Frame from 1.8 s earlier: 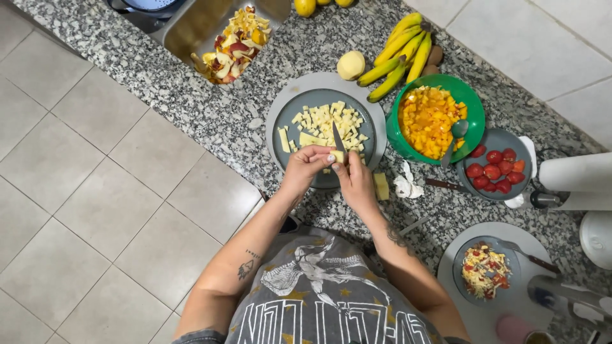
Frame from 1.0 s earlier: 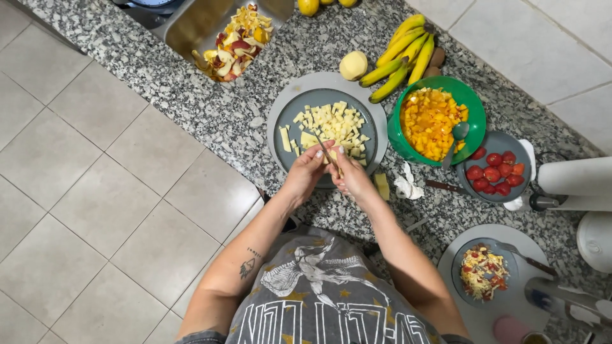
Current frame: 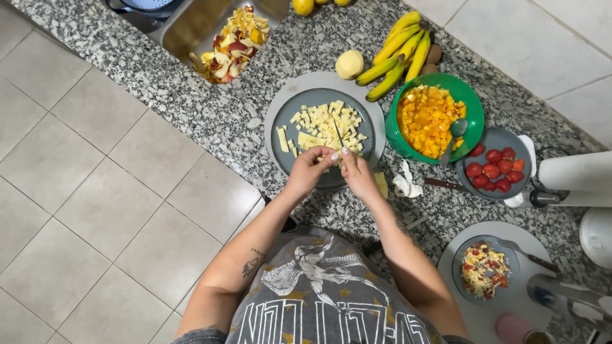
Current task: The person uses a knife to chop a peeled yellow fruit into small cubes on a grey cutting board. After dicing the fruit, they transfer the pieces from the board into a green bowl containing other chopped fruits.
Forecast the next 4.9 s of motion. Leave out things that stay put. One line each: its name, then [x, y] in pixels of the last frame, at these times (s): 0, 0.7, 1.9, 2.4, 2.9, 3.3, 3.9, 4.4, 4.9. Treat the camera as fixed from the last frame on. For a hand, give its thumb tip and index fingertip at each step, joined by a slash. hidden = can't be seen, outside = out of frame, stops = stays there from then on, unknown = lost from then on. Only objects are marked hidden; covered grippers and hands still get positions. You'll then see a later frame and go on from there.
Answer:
small knife with cream handle: [342, 145] [339, 142] [335, 145] [352, 152] [363, 152] [321, 178] [335, 149] [344, 153] [338, 151]
flat peeled yellow fruit slice: [311, 140] [311, 140] [311, 140] [311, 140] [310, 134] [269, 123] [309, 155] [321, 152] [325, 152]
left hand: [338, 154]/[338, 152] [334, 150]/[338, 146] [334, 156]/[327, 144] [292, 133]/[296, 130] [309, 141]/[305, 131] [261, 119]/[252, 112] [306, 141]/[307, 135] [315, 144]/[315, 138] [317, 144]/[317, 140]
right hand: [344, 144]/[343, 169] [344, 144]/[341, 171] [337, 146]/[336, 175] [368, 133]/[349, 164] [376, 139]/[354, 161] [327, 181]/[321, 175] [314, 182]/[331, 160] [317, 176]/[343, 161] [322, 168]/[342, 164]

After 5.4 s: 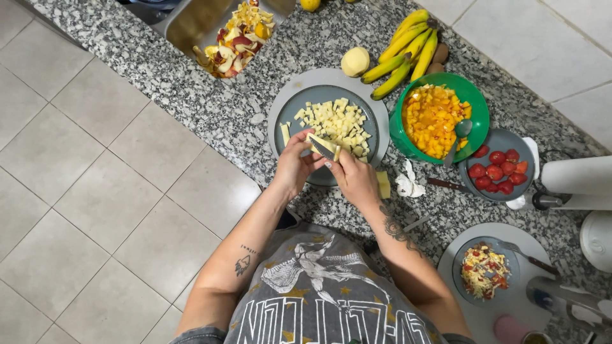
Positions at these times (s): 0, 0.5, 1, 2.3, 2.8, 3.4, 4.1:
small knife with cream handle: [332, 157] [344, 157] [355, 144] [344, 144] [370, 145] [330, 168] [321, 165]
flat peeled yellow fruit slice: [323, 146] [323, 140] [315, 114] [325, 147] [305, 122] [314, 156] [313, 156]
left hand: [310, 141]/[314, 133] [333, 138]/[334, 134] [317, 125]/[302, 81] [344, 146]/[339, 146] [305, 113]/[318, 90] [314, 171]/[307, 144] [316, 171]/[304, 147]
right hand: [326, 161]/[337, 165] [345, 148]/[347, 172] [355, 143]/[348, 158] [340, 155]/[353, 149] [368, 152]/[373, 143] [338, 189]/[332, 171] [326, 182]/[321, 164]

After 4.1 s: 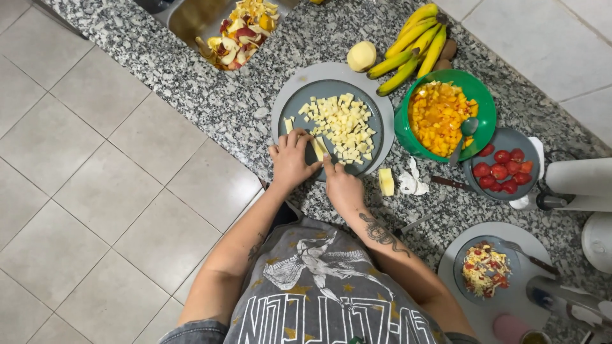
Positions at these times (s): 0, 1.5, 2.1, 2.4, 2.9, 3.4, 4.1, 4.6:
small knife with cream handle: [326, 159] [330, 163] [324, 164] [325, 162] [324, 160] [339, 160] [338, 159] [318, 159]
flat peeled yellow fruit slice: [318, 149] [314, 150] [307, 153] [312, 149] [308, 149] [315, 144] [304, 147] [303, 147]
left hand: [321, 165]/[309, 140] [312, 155]/[307, 149] [302, 160]/[296, 153] [304, 157]/[297, 154] [305, 154]/[301, 152] [314, 146]/[311, 142] [277, 70]/[270, 42] [299, 151]/[296, 148]
right hand: [331, 176]/[326, 157] [334, 185]/[331, 166] [332, 186]/[327, 167] [332, 183]/[327, 165] [331, 179]/[325, 163] [348, 178]/[343, 161] [343, 180]/[340, 161] [326, 178]/[321, 161]

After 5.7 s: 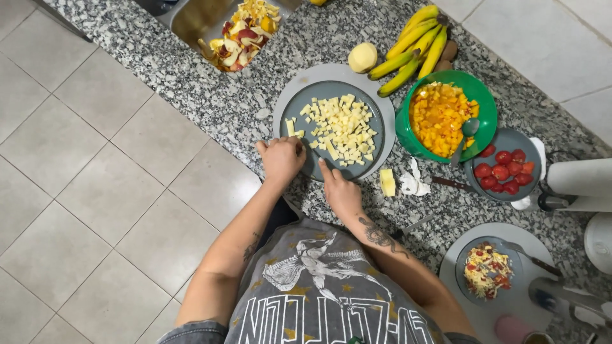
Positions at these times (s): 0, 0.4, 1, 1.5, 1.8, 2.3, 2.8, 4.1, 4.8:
small knife with cream handle: [320, 161] [355, 163] [339, 162] [336, 161] [333, 162] [329, 161] [327, 160] [367, 153] [342, 160]
thin peeled yellow fruit strip: [291, 128] [291, 128] [291, 128] [291, 128] [291, 128] [291, 128] [291, 128] [291, 128] [311, 146]
left hand: [301, 151]/[298, 150] [326, 152]/[324, 147] [321, 153]/[320, 146] [309, 149]/[306, 149] [308, 151]/[305, 151] [310, 151]/[307, 151] [309, 151]/[306, 150] [344, 141]/[345, 141] [306, 150]/[301, 144]
right hand: [328, 180]/[322, 162] [361, 185]/[357, 169] [343, 182]/[340, 163] [342, 183]/[337, 165] [339, 185]/[335, 167] [336, 183]/[331, 165] [334, 183]/[328, 164] [374, 162]/[364, 152] [353, 180]/[346, 162]

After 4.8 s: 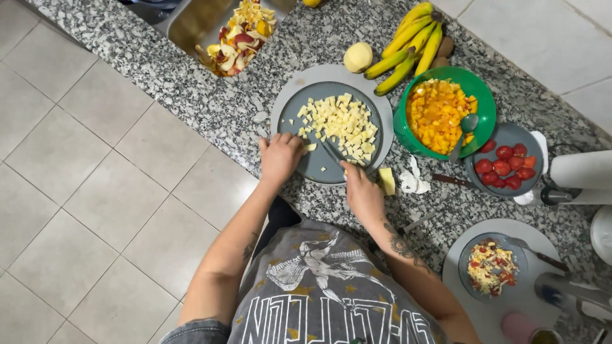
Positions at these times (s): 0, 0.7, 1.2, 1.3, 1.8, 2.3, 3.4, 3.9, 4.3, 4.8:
small knife with cream handle: [339, 161] [335, 160] [329, 157] [330, 156] [324, 157] [320, 158] [326, 153] [414, 171] [417, 168] [391, 161]
thick peeled yellow fruit wedge: [386, 181] [386, 181] [386, 181] [386, 181] [386, 181] [386, 181] [386, 181] [389, 177] [386, 173] [363, 166]
left hand: [303, 152]/[298, 146] [304, 149]/[302, 140] [312, 150]/[311, 145] [312, 155]/[309, 146] [301, 157]/[299, 150] [302, 157]/[298, 151] [316, 157]/[319, 147] [327, 166]/[328, 164] [355, 171]/[355, 158] [361, 178]/[360, 145]
right hand: [350, 180]/[343, 163] [347, 185]/[338, 164] [339, 178]/[330, 159] [339, 179]/[331, 159] [334, 179]/[325, 160] [330, 180]/[322, 162] [339, 167]/[328, 154] [383, 188]/[407, 180] [382, 185]/[402, 181] [370, 173]/[383, 172]

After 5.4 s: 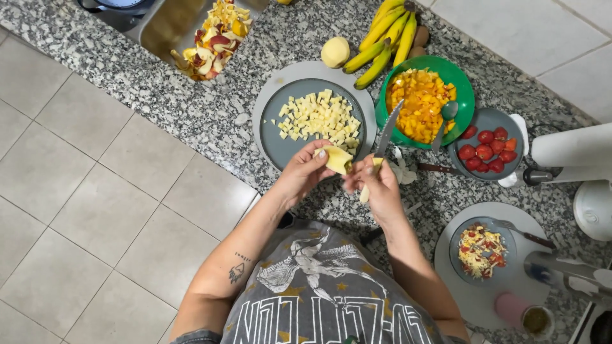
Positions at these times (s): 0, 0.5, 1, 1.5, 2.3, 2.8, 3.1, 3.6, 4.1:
small knife with cream handle: [380, 154] [356, 169] [349, 167] [343, 172] [350, 155] [347, 155] [340, 155] [349, 168] [351, 168]
thick peeled yellow fruit wedge: [336, 160] [337, 171] [339, 175] [333, 176] [328, 175] [331, 177] [331, 176] [325, 175] [320, 167]
left hand: [325, 151]/[331, 143] [333, 152]/[341, 150] [338, 157]/[345, 156] [335, 153]/[349, 152] [338, 161]/[343, 156] [342, 161]/[344, 157] [339, 160]/[341, 156] [339, 162]/[341, 151] [318, 146]/[318, 137]
right hand: [368, 163]/[365, 167] [343, 193]/[355, 177] [347, 182]/[348, 177] [345, 174]/[334, 176] [343, 169]/[351, 172] [348, 162]/[347, 172] [347, 161]/[340, 173] [350, 152]/[352, 186] [319, 176]/[331, 160]

